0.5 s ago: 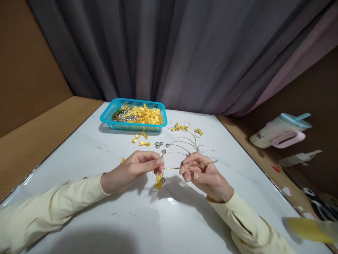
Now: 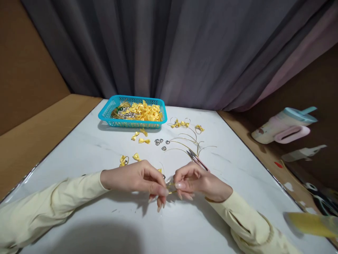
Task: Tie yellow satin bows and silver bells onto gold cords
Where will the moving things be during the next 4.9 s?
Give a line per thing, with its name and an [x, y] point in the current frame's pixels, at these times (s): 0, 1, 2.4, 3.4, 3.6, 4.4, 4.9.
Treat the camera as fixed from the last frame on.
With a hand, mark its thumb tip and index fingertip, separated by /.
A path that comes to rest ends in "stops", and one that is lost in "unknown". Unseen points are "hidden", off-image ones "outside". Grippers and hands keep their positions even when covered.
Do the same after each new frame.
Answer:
gold cord: [172, 192] [170, 204] [171, 186] [174, 200] [177, 206] [168, 184] [171, 178]
yellow satin bow with silver bell: [161, 173] [161, 173] [161, 175] [156, 200] [156, 183] [162, 180] [165, 174]
left hand: [169, 194]/[164, 207] [168, 205]/[167, 214] [167, 179]/[155, 180] [154, 197]/[162, 203] [152, 180]/[152, 188] [159, 176]/[165, 182] [165, 163]/[159, 173]
right hand: [176, 186]/[179, 194] [174, 207]/[174, 211] [174, 187]/[177, 193] [178, 199]/[178, 207] [179, 203]/[180, 213] [175, 181]/[171, 194] [179, 175]/[174, 188]

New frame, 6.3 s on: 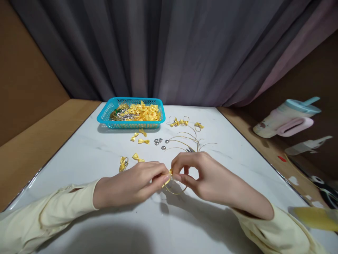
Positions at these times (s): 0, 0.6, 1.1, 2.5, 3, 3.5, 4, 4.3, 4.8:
gold cord: [175, 193] [176, 195] [178, 188] [169, 170] [164, 169] [175, 183] [179, 188] [180, 190] [181, 193]
yellow satin bow with silver bell: [168, 178] [170, 176] [170, 173] [166, 165] [160, 159] [164, 179] [165, 183] stops
left hand: [168, 177]/[163, 186] [168, 179]/[160, 187] [168, 176]/[163, 183] [164, 167]/[161, 175] [158, 164]/[151, 174] [164, 177]/[157, 189] [164, 183]/[159, 196] [164, 181]/[158, 192] [163, 183]/[157, 196]
right hand: [180, 176]/[176, 181] [172, 179]/[172, 181] [174, 174]/[171, 176] [172, 171]/[169, 176] [191, 147]/[196, 163] [227, 132]/[227, 119] [246, 131]/[245, 116] [209, 161]/[207, 171] [180, 167]/[179, 180]

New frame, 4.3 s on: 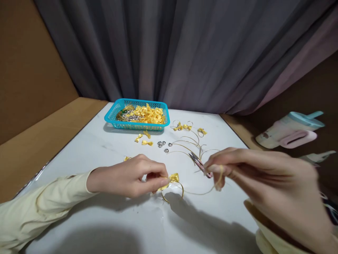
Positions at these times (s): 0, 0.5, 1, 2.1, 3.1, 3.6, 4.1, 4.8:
gold cord: [182, 190] [183, 193] [181, 194] [181, 176] [171, 162] [169, 156] [180, 162] [184, 176]
yellow satin bow with silver bell: [169, 181] [170, 183] [169, 184] [169, 160] [161, 145] [159, 144] [166, 160] [168, 168]
left hand: [166, 181]/[160, 192] [166, 183]/[159, 196] [165, 184]/[160, 195] [160, 169]/[166, 175] [155, 153]/[158, 159] [154, 148]/[155, 155] [161, 160]/[160, 170] [167, 168]/[163, 178]
right hand: [212, 164]/[210, 173] [183, 168]/[181, 181] [178, 169]/[179, 181] [182, 159]/[178, 156] [199, 192]/[194, 200] [205, 192]/[189, 189] [165, 167]/[163, 163] [179, 163]/[176, 166]

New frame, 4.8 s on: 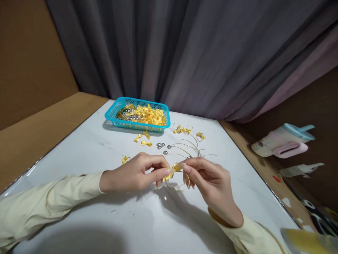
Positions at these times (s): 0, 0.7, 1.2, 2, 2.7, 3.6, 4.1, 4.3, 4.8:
gold cord: [187, 181] [175, 189] [174, 192] [186, 187] [177, 178] [178, 191] [180, 208] [163, 195] [163, 170]
yellow satin bow with silver bell: [172, 171] [170, 171] [169, 167] [172, 170] [154, 161] [155, 167] [158, 175] stops
left hand: [170, 171]/[166, 181] [168, 169]/[167, 178] [166, 173]/[169, 181] [166, 172]/[165, 182] [157, 159]/[147, 167] [154, 167]/[144, 175] [159, 201]/[173, 202] [160, 204]/[173, 203] [161, 169]/[162, 181]
right hand: [183, 167]/[180, 170] [184, 175]/[177, 167] [182, 190]/[170, 183] [172, 173]/[175, 161] [177, 184]/[178, 186] [206, 195]/[196, 187] [174, 184]/[174, 189] [164, 176]/[159, 180] [172, 171]/[166, 165]

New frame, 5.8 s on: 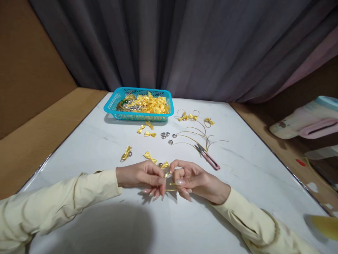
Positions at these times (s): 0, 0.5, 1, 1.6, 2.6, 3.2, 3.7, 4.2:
left hand: [166, 181]/[163, 196] [169, 195]/[167, 209] [169, 196]/[167, 205] [172, 184]/[172, 200] [172, 183]/[169, 195] [173, 186]/[168, 195] [172, 188]/[167, 198] [172, 187]/[168, 198]
right hand: [177, 184]/[173, 175] [177, 192]/[174, 179] [173, 172]/[172, 179] [172, 187]/[175, 193] [175, 183]/[172, 189] [177, 186]/[172, 191] [175, 190]/[171, 195] [172, 187]/[171, 194]

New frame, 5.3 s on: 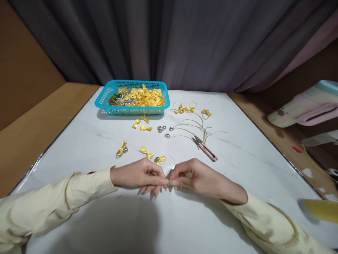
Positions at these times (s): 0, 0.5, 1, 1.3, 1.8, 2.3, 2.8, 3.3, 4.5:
gold cord: [170, 182] [169, 184] [168, 170] [172, 152] [170, 176] [177, 170] [174, 160] [177, 156] [178, 162]
yellow satin bow with silver bell: [160, 159] [160, 159] [160, 159] [160, 159] [163, 160] [168, 160] [169, 159] [173, 157] [178, 148]
left hand: [169, 181]/[165, 190] [168, 187]/[163, 193] [170, 173]/[165, 183] [159, 149]/[153, 149] [161, 159]/[158, 168] [162, 154]/[157, 170] [158, 158]/[162, 169] [171, 154]/[164, 168] [171, 154]/[171, 162]
right hand: [171, 182]/[169, 188] [169, 184]/[168, 190] [176, 170]/[166, 177] [185, 152]/[174, 158] [177, 175]/[177, 182] [181, 167]/[182, 175] [179, 156]/[177, 166] [188, 157]/[181, 167] [190, 152]/[185, 156]

